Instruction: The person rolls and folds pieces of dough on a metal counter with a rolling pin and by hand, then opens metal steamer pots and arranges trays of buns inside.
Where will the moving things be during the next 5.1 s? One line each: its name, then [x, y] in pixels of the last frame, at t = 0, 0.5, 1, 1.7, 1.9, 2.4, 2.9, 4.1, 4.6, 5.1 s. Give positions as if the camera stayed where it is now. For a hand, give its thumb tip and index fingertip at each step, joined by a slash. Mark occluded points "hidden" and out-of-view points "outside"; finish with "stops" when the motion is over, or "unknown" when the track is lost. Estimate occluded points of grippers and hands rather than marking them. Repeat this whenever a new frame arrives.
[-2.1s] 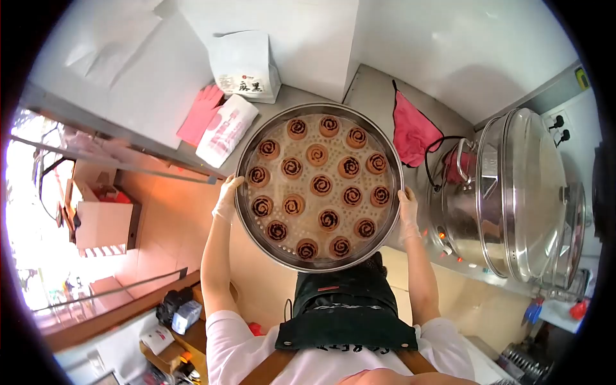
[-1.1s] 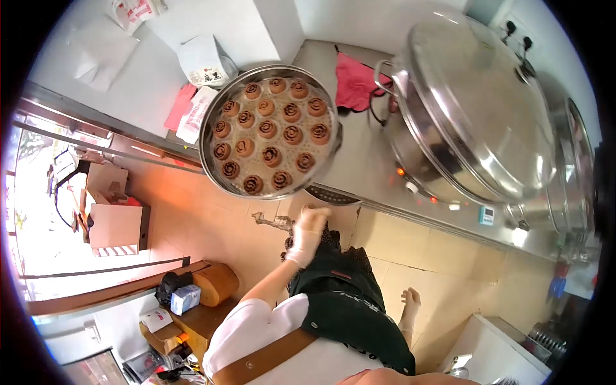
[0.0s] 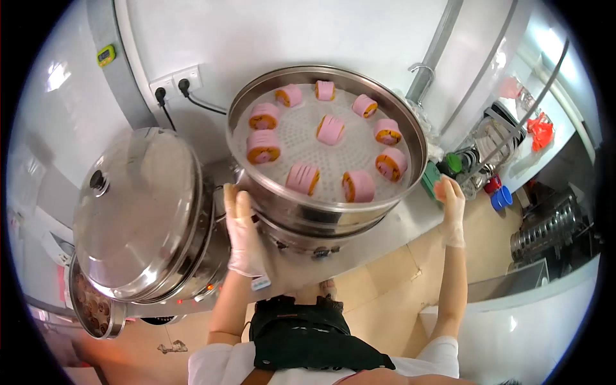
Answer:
steamer tray of ten pink rolls: [325, 146] [337, 137] [345, 136] outside outside outside [91, 329] [77, 286] stops
left hand: [242, 194]/[229, 184] [233, 156]/[249, 155] [224, 157]/[240, 155] unknown
right hand: [446, 179]/[441, 177] [398, 89]/[387, 99] [414, 78]/[398, 79] [437, 227]/[397, 212] [262, 360]/[240, 339] [142, 345]/[147, 347] [107, 283]/[112, 285] [113, 271]/[121, 265] [232, 365]/[232, 363] [324, 314]/[319, 311]

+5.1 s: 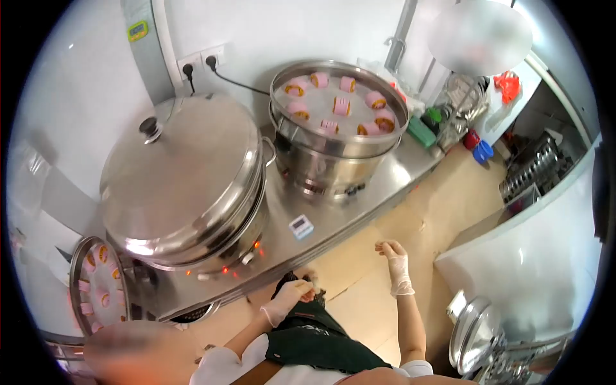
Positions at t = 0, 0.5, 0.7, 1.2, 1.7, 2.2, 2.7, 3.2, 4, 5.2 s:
steamer tray of nine pink rolls: [337, 106] [337, 106] [341, 107] [347, 102] [372, 99] [412, 202] [332, 382] outside [92, 300] [91, 307]
left hand: [311, 284]/[315, 292] [326, 162]/[302, 157] [315, 135]/[296, 145] [298, 121]/[298, 124] [328, 120]/[320, 127] [363, 283]/[340, 272] outside outside [73, 325]/[78, 321] outside
right hand: [384, 244]/[378, 244] [419, 113]/[416, 113] [390, 86]/[386, 88] [379, 70]/[374, 78] [402, 66]/[395, 71] [442, 117]/[431, 120] [354, 253]/[337, 263] [172, 311]/[171, 309] [114, 256]/[116, 258] [172, 341]/[174, 344]

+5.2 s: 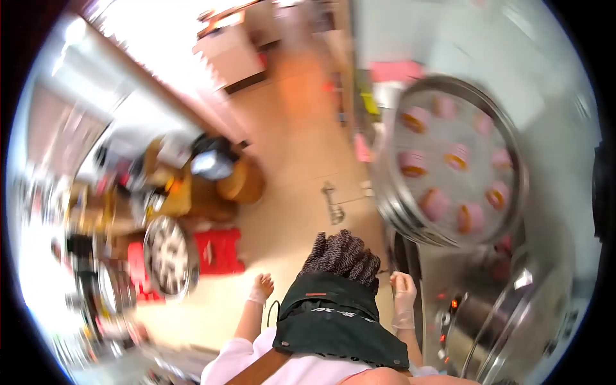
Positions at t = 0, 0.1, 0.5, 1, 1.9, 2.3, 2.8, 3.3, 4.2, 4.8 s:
steamer tray of mauve slit buns: [170, 256] [170, 256] [170, 256] [170, 256] [169, 258] [171, 281] [239, 375] outside outside outside
left hand: [260, 272]/[268, 274] [256, 283]/[265, 282] [229, 324]/[234, 322] [168, 304]/[172, 303] [149, 247]/[152, 243] [143, 258]/[146, 256] [198, 321]/[203, 320] outside outside outside
right hand: [400, 276]/[394, 275] [386, 269]/[381, 270] [261, 280]/[263, 282] [198, 275]/[205, 276] [193, 275]/[198, 273] [206, 312]/[215, 307] outside outside unknown

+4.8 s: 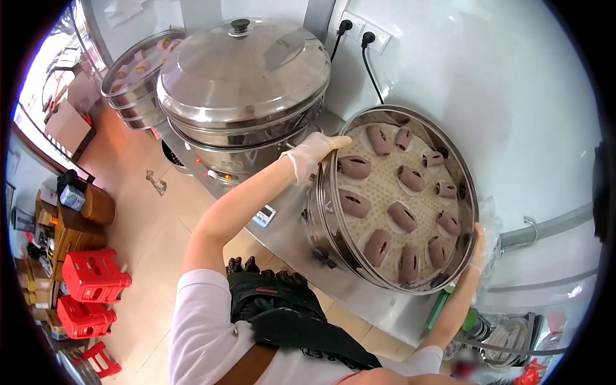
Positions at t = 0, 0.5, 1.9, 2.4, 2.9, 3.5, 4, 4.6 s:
steel steamer base pot: [321, 231] [321, 231] [329, 221] [329, 227] [331, 229] [344, 221] stops
left hand: [348, 139]/[346, 150] [336, 227]/[315, 197] [321, 204]/[317, 191] [312, 171]/[317, 166] [320, 162]/[333, 164] [278, 207]/[285, 200] [167, 248]/[173, 249] [207, 257]/[208, 258]
right hand: [481, 225]/[469, 223] [485, 236]/[476, 230] [421, 256]/[417, 252] [417, 277]/[414, 270] [409, 276]/[406, 270] [407, 279]/[404, 276] [352, 286]/[350, 285] outside

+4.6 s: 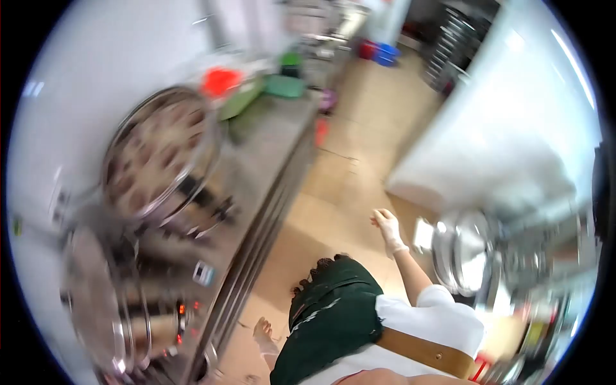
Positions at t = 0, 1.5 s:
domed steel steamer lid: [467, 252] [454, 183]
left hand: [258, 318]/[262, 318] [310, 308]/[310, 309]
right hand: [375, 211]/[372, 213] [482, 181]/[487, 175]

